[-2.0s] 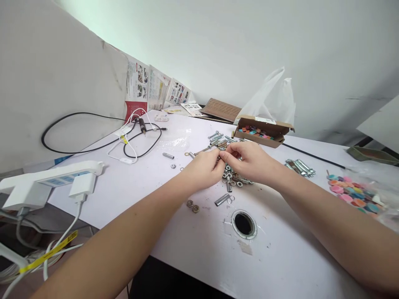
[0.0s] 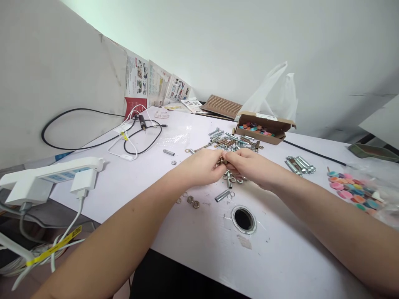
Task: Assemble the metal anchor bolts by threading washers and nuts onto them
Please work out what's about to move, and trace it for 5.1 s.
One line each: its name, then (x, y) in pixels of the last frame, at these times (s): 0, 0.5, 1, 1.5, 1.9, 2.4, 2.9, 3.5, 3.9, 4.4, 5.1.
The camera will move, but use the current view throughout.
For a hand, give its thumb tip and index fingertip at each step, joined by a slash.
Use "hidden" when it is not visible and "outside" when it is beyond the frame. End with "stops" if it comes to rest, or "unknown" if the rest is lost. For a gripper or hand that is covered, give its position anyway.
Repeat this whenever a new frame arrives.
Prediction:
brass anchor bolt: (221, 161) (218, 167) (213, 176) (222, 148) (222, 149) (219, 147) (212, 152) (210, 154) (211, 155) (212, 156) (212, 159)
brass hex nut: (224, 159) (221, 167) (217, 177) (228, 148) (227, 148) hidden hidden hidden hidden hidden (224, 158)
left hand: (220, 166)/(220, 168) (217, 181)/(207, 175) (209, 181)/(202, 182) (225, 154)/(222, 163) (221, 153)/(213, 163) (218, 146)/(211, 164) (210, 149)/(204, 161) (209, 149)/(198, 158) (212, 151)/(199, 159) (217, 150)/(201, 160) (220, 150)/(218, 176)
right hand: (221, 154)/(240, 165) (222, 172)/(226, 175) (232, 177)/(211, 178) (234, 156)/(228, 150) (225, 140)/(241, 162) (219, 145)/(235, 171) (218, 157)/(215, 158) (214, 158)/(218, 166) (215, 159)/(218, 163) (231, 154)/(220, 150) (231, 143)/(220, 173)

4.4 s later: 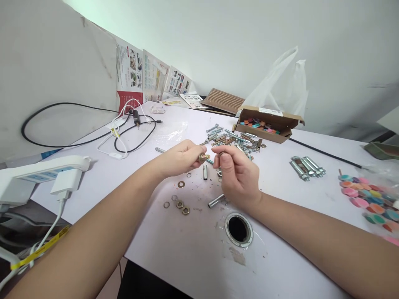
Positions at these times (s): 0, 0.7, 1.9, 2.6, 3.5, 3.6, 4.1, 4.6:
brass anchor bolt: (202, 158) (201, 161) (200, 163) (205, 158) (201, 163) stops
brass hex nut: hidden (213, 162) (207, 180) (203, 169) (207, 169) (208, 169) (211, 170) hidden
left hand: (209, 150)/(189, 162) (211, 151)/(207, 182) (208, 156)/(185, 170) (210, 155)/(189, 161) (207, 149)/(188, 171) (205, 146)/(192, 172) (194, 164)/(185, 177) (203, 158)/(195, 177)
right hand: (223, 156)/(212, 151) (221, 144)/(207, 180) (211, 185)/(195, 183) (197, 181)/(205, 180) (206, 166)/(202, 158) (206, 163)/(201, 157) (198, 174)/(193, 163) (199, 168)/(194, 167)

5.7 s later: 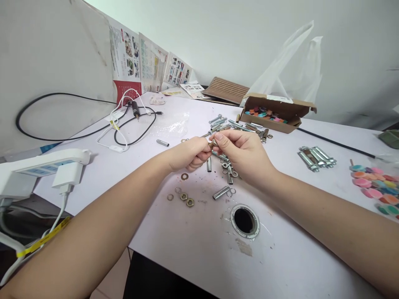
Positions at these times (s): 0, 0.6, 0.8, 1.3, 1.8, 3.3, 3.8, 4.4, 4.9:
brass anchor bolt: (211, 145) (212, 149) (211, 149) (209, 149) (214, 151) (200, 147) (200, 150) stops
brass hex nut: (214, 143) (215, 149) (216, 148) (218, 147) (219, 149) (200, 186) stops
brass hex nut: (190, 202) (190, 202) (190, 202) (190, 202) (190, 202) (211, 141) (206, 148) (211, 149) (210, 148)
left hand: (213, 153)/(197, 150) (214, 154)/(200, 157) (209, 153)/(197, 157) (221, 154)/(207, 161) (220, 154)/(206, 161) (199, 159)/(189, 155) (201, 161)/(191, 157) stops
right hand: (215, 134)/(209, 142) (213, 138)/(212, 150) (216, 141)/(221, 152) (224, 152)/(215, 148) (219, 144)/(225, 160) (212, 147)/(210, 135) (208, 152)/(205, 149) (216, 144)/(217, 157) (211, 154)/(208, 143)

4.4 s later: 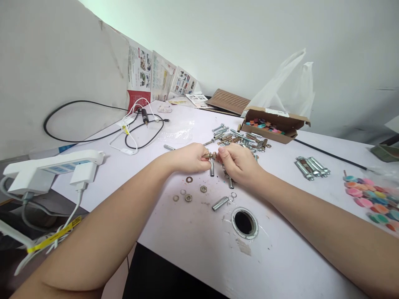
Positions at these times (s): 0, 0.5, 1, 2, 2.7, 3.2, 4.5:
brass anchor bolt: (208, 156) (208, 156) (206, 153) (207, 153) (242, 148) (310, 169) (305, 167)
brass hex nut: (214, 155) (214, 154) (211, 152) (210, 152) (247, 148) hidden hidden
left hand: (205, 168)/(198, 162) (207, 166)/(198, 162) (205, 166)/(195, 159) (203, 165)/(195, 159) (216, 155)/(220, 143) (211, 159)/(215, 155) (205, 155)/(208, 152)
right hand: (219, 151)/(220, 163) (215, 160)/(212, 150) (216, 165)/(234, 175) (220, 163)/(222, 163) (249, 147)/(247, 149) (309, 166)/(319, 175) (239, 162)/(250, 166)

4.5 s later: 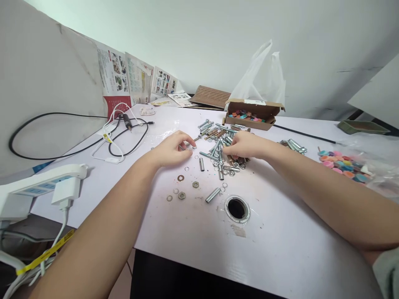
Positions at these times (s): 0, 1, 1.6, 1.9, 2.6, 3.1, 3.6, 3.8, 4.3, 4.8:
brass anchor bolt with nut: (229, 156) (205, 151) (195, 152) (198, 151) (197, 155) (199, 152) (202, 150) (200, 147) (191, 149) hidden
left hand: (192, 152)/(195, 148) (200, 148)/(198, 146) (199, 143)/(195, 157) (204, 155)/(198, 164) (198, 159)/(192, 169) (204, 157)/(203, 165) (204, 151)/(200, 162) (201, 149)/(199, 158) (196, 143)/(186, 156) (184, 133)/(174, 147)
right hand: (226, 153)/(236, 155) (207, 149)/(210, 164) (203, 153)/(206, 149) (201, 155)/(197, 147) (199, 155)/(200, 152) (198, 152)/(209, 158) (205, 148)/(209, 150) (206, 152)/(205, 146) (200, 154)/(195, 149) (181, 139)/(189, 147)

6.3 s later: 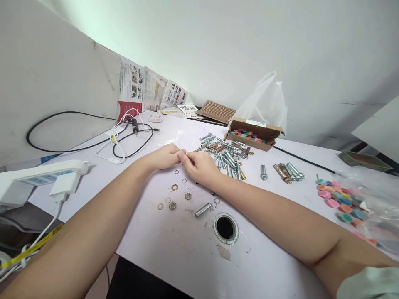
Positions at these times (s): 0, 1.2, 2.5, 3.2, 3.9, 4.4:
left hand: (186, 156)/(174, 161) (181, 154)/(170, 160) (182, 155)/(170, 160) (178, 151)/(166, 157) (181, 156)/(170, 162) (181, 153)/(170, 156)
right hand: (179, 156)/(186, 167) (179, 158)/(184, 166) (180, 158)/(187, 167) (181, 159)/(176, 154) (176, 161)/(182, 154) (181, 158)/(179, 155)

